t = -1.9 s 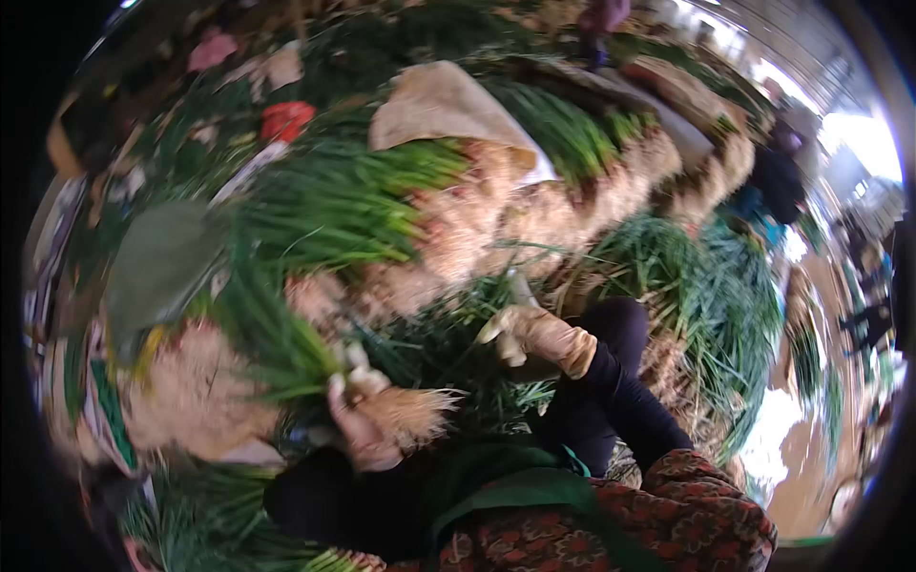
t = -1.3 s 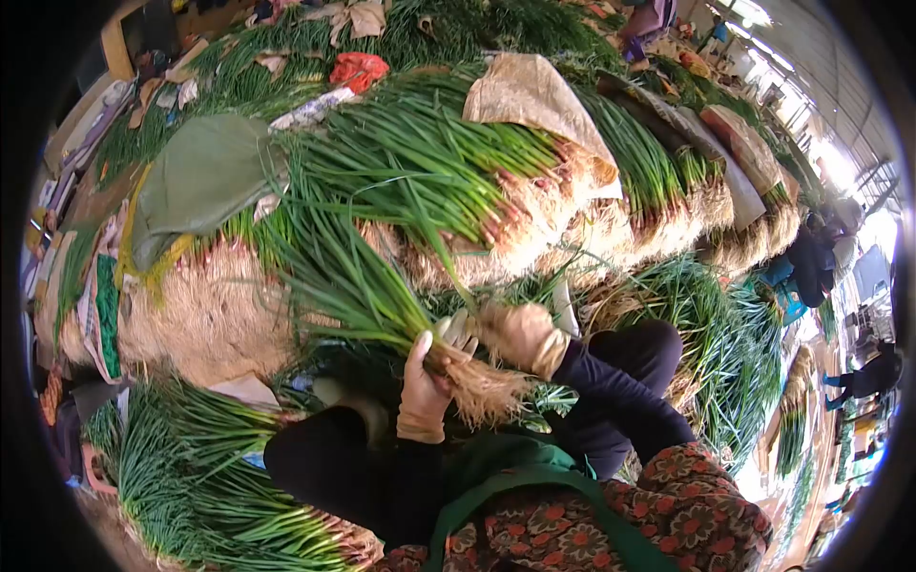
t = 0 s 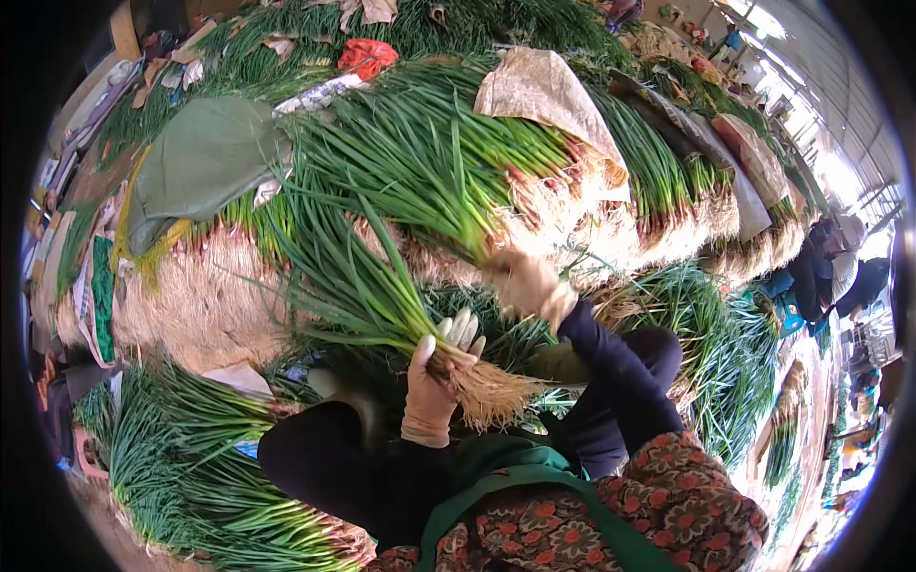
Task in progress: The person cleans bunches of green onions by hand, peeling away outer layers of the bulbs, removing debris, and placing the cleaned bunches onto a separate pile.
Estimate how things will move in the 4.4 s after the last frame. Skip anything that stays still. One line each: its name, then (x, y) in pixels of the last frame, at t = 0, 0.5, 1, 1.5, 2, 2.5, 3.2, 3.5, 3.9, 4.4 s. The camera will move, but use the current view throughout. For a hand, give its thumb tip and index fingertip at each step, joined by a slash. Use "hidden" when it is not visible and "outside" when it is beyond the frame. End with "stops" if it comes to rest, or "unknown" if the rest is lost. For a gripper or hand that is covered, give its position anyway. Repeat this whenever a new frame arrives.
bunch of green onions: (394, 307) (395, 313) (387, 327) (385, 325) (389, 319) (389, 321) (378, 312) (392, 310) (385, 319) (365, 333)
left hand: (427, 336)/(451, 315) (434, 346)/(449, 340) (410, 352)/(432, 347) (406, 359)/(433, 349) (409, 354)/(427, 377) (405, 356)/(425, 376) (414, 347)/(441, 330) (432, 343)/(453, 332) (427, 356)/(439, 356) (375, 379)/(392, 384)
right hand: (482, 279)/(484, 273) (449, 288)/(446, 295) (468, 325)/(468, 329) (435, 336)/(428, 333) (450, 301)/(447, 343) (444, 318)/(443, 344) (488, 250)/(494, 248) (473, 345)/(466, 332) (441, 323)/(441, 322) (424, 333)/(427, 325)

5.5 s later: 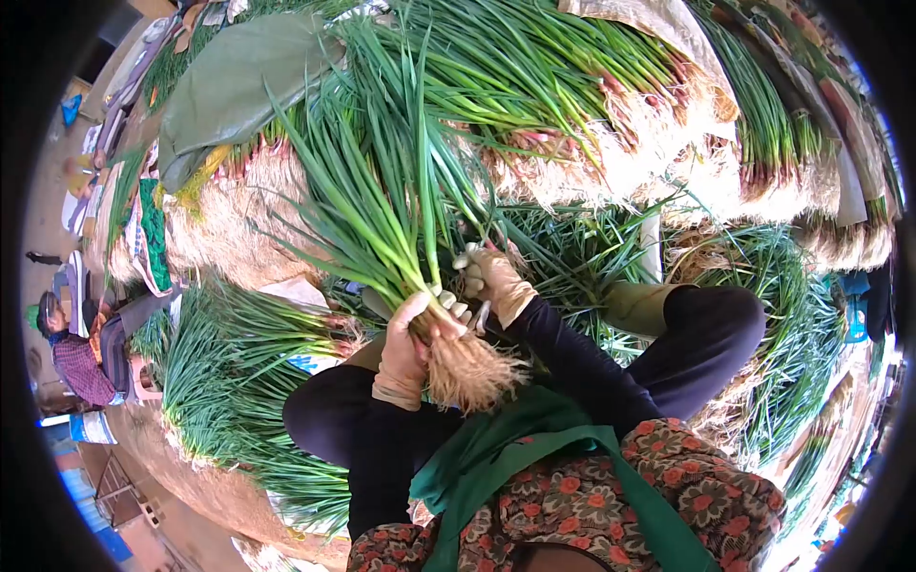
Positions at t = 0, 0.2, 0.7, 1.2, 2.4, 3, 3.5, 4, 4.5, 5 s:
bunch of green onions: (389, 250) (397, 247) (390, 246) (396, 251) (396, 251) (405, 246) (413, 248) (418, 253) (406, 242) (430, 233)
left hand: (419, 294)/(439, 291) (415, 295)/(440, 293) (406, 293)/(442, 272) (429, 293)/(450, 293) (409, 293)/(443, 279) (428, 291)/(461, 275) (446, 293)/(477, 292) (442, 296)/(469, 291) (424, 293)/(475, 278) (453, 286)/(497, 274)
right hand: (464, 249)/(455, 266) (437, 247)/(428, 266) (455, 265)/(463, 261) (446, 265)/(442, 270) (439, 233)/(434, 259) (500, 248)/(513, 247) (487, 289)/(480, 290) (499, 249)/(486, 254) (592, 167)/(608, 145) (532, 312)/(511, 294)

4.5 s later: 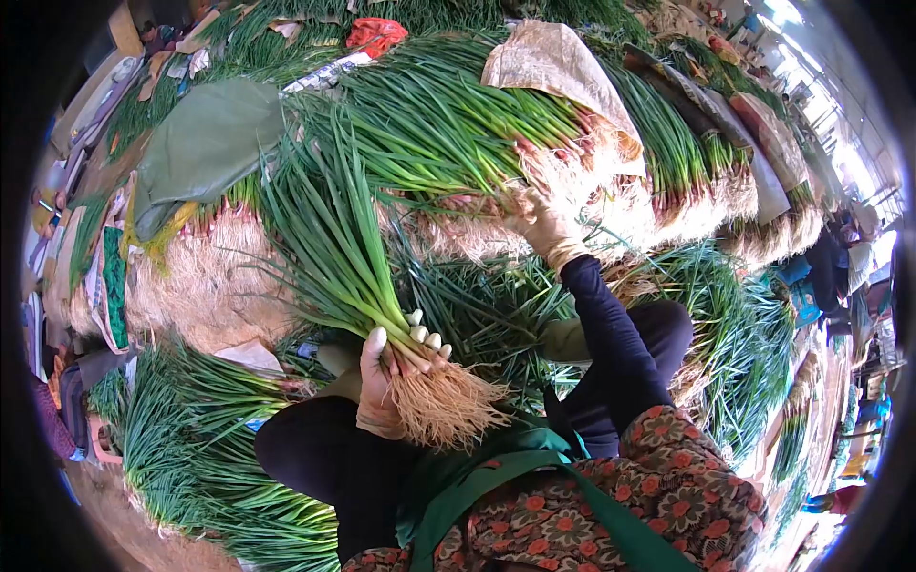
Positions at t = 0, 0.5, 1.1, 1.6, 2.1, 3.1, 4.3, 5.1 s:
left hand: (377, 327)/(419, 313) (400, 323)/(436, 313) (395, 320)/(427, 314) (397, 320)/(430, 316) (402, 327)/(432, 316) (379, 321)/(412, 301) (393, 323)/(421, 311) (396, 329)/(430, 317)
right hand: (510, 218)/(523, 197) (471, 346)/(451, 332) (553, 175)/(548, 170) (699, 280)/(698, 278) (429, 292)/(430, 298) (425, 207)/(428, 202) (418, 289)/(417, 293) (436, 321)/(432, 323)

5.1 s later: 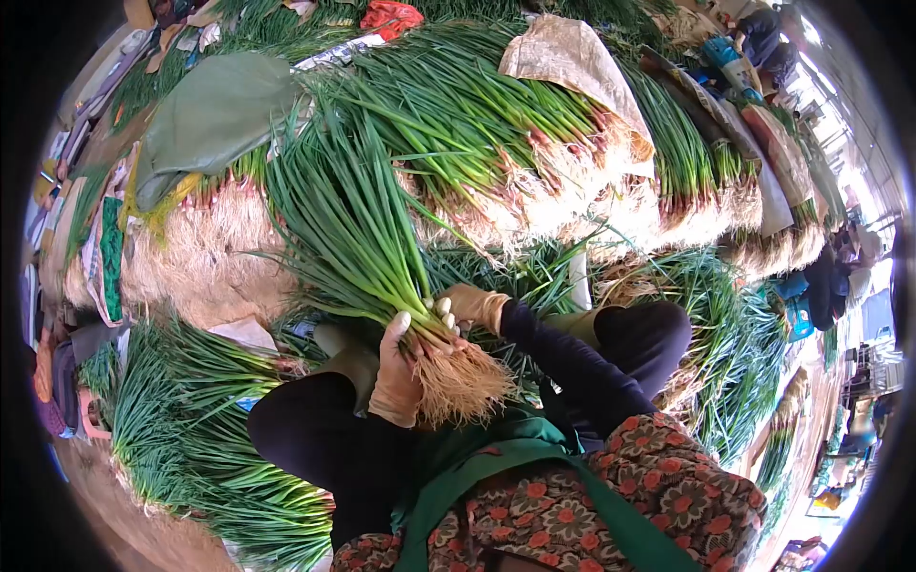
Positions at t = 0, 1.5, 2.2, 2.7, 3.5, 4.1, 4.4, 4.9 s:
bunch of green onions: (379, 272) (383, 269) (373, 264) (388, 264) (374, 278) (371, 276) (376, 273) (353, 265)
left hand: (401, 313)/(436, 302) (407, 305)/(441, 292) (396, 302)/(439, 285) (416, 305)/(454, 300) (370, 325)/(416, 300) (388, 306)/(419, 294) (399, 312)/(427, 303) (372, 312)/(411, 279)
right hand: (438, 307)/(433, 309) (469, 307)/(460, 297) (502, 199)/(507, 200) (442, 272)/(445, 266) (474, 336)/(488, 329) (440, 268)/(445, 266) (435, 269)/(431, 281) (434, 339)/(438, 329)

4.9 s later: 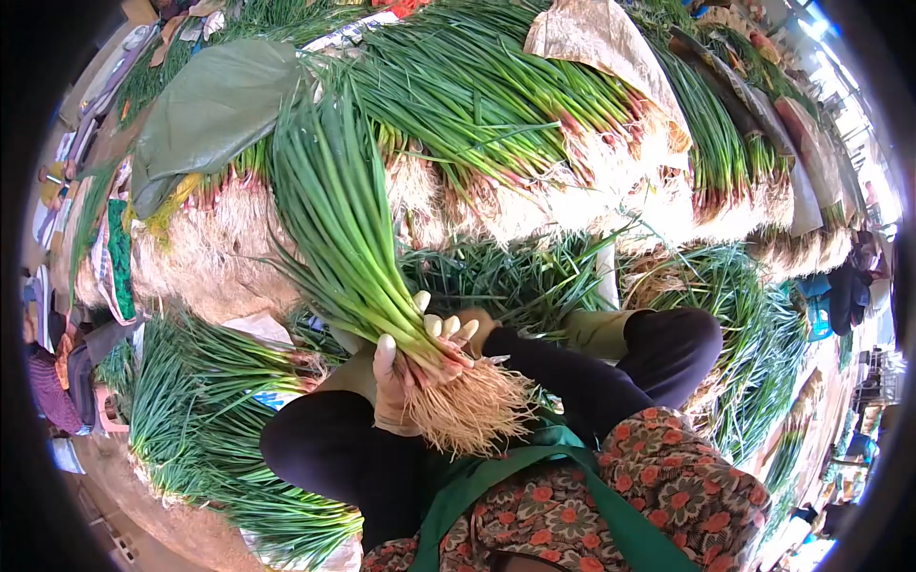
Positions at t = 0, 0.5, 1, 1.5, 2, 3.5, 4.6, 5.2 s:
bunch of green onions: (365, 279) (379, 271) (375, 274) (389, 274) (397, 273) (389, 279) (386, 270) (371, 279)
left hand: (387, 333)/(430, 292) (405, 320)/(450, 297) (409, 316)/(449, 292) (421, 319)/(461, 294) (440, 320)/(473, 306) (401, 330)/(454, 317) (415, 314)/(455, 293) (383, 321)/(436, 293)
right hand: (455, 339)/(459, 327) (512, 228)/(515, 222) (471, 243)/(476, 227) (753, 293)/(753, 287) (461, 258)/(467, 253) (450, 256)/(436, 273) (457, 270)/(455, 267) (469, 291)/(463, 272)

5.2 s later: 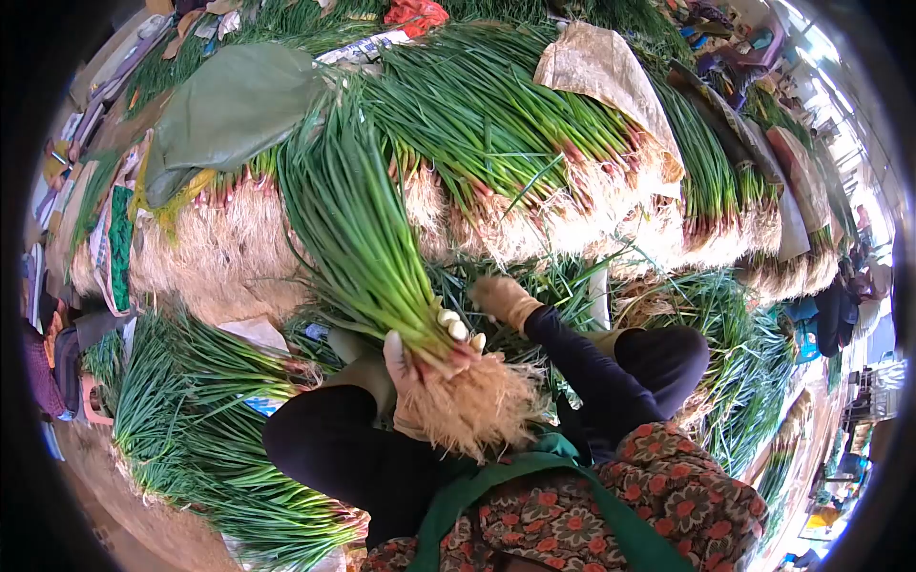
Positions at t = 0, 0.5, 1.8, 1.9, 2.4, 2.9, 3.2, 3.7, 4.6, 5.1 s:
bunch of green onions: (386, 286) (385, 277) (393, 281) (392, 282) (398, 285) (381, 287) (393, 279) (401, 278) (400, 279) (429, 274)
left hand: (396, 327)/(447, 302) (412, 319)/(458, 297) (397, 330)/(452, 305) (395, 329)/(454, 303) (398, 337)/(462, 322) (387, 333)/(446, 296) (414, 320)/(461, 296) (427, 319)/(472, 300) (415, 326)/(470, 314) (467, 306)/(490, 293)
right hand: (471, 307)/(465, 289) (470, 232)/(489, 228) (462, 313)/(466, 313) (488, 346)/(489, 334) (476, 299)/(480, 297) (517, 260)/(514, 240) (480, 229)/(488, 217) (498, 336)/(497, 329) (457, 283)/(453, 289) (531, 326)/(503, 306)

